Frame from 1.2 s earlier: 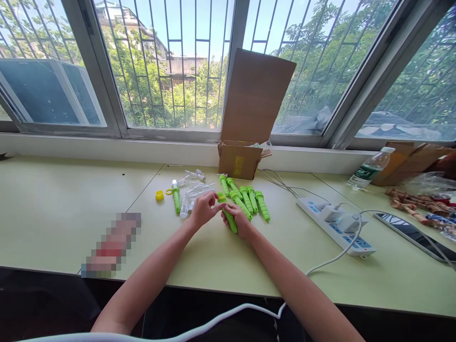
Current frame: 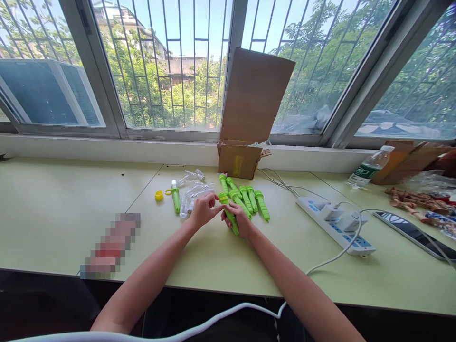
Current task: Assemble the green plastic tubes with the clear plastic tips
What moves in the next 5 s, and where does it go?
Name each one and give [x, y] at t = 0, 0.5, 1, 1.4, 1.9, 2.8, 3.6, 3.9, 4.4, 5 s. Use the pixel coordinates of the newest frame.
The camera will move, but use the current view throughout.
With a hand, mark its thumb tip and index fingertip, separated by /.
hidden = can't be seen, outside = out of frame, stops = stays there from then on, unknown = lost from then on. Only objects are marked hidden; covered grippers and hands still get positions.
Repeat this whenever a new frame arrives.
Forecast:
left hand: [225, 207]/[216, 206] [224, 206]/[214, 207] [225, 205]/[214, 206] [225, 205]/[215, 206] [226, 207]/[216, 206] [225, 207]/[213, 211] [215, 198]/[206, 201] [217, 200]/[209, 201] [216, 197]/[209, 198] [217, 198]/[209, 196]

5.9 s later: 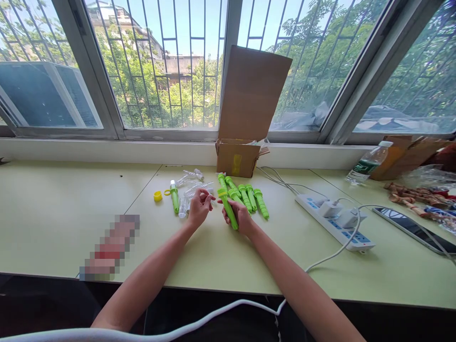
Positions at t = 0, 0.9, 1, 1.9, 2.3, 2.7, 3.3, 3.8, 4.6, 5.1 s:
green plastic tube: [229, 209] [228, 209] [228, 209] [222, 203] [222, 202] [225, 200] stops
left hand: [213, 196]/[208, 196] [211, 196]/[208, 194] [212, 196]/[208, 194] [219, 199]/[210, 192] [218, 199]/[210, 192] [205, 192]/[202, 188] [216, 199]/[211, 194] [216, 199]/[212, 195] [217, 200]/[213, 196] [218, 201]/[215, 199]
right hand: [229, 201]/[219, 201] [229, 200]/[219, 201] [228, 201]/[219, 202] [218, 207]/[217, 202] [217, 208]/[218, 203] [222, 204]/[222, 203] stops

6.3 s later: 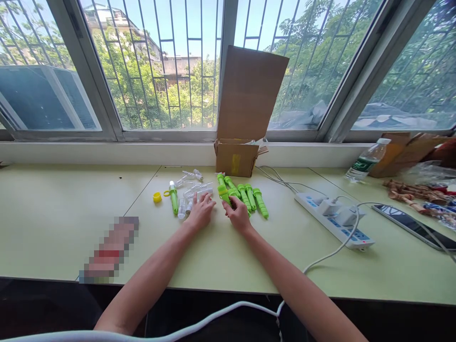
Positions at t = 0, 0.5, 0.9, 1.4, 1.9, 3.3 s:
green plastic tube: [226, 199] [226, 198] [226, 199] [225, 199] [225, 198] [219, 206]
left hand: [207, 210]/[216, 205] [208, 208]/[216, 208] [213, 202]/[215, 196] [210, 197]/[211, 192] [210, 197]/[211, 196] [199, 189]/[197, 191]
right hand: [223, 202]/[224, 204] [222, 202]/[224, 204] [223, 201]/[224, 204] [222, 201]/[224, 205] [222, 202]/[223, 205] [218, 212]/[216, 204]

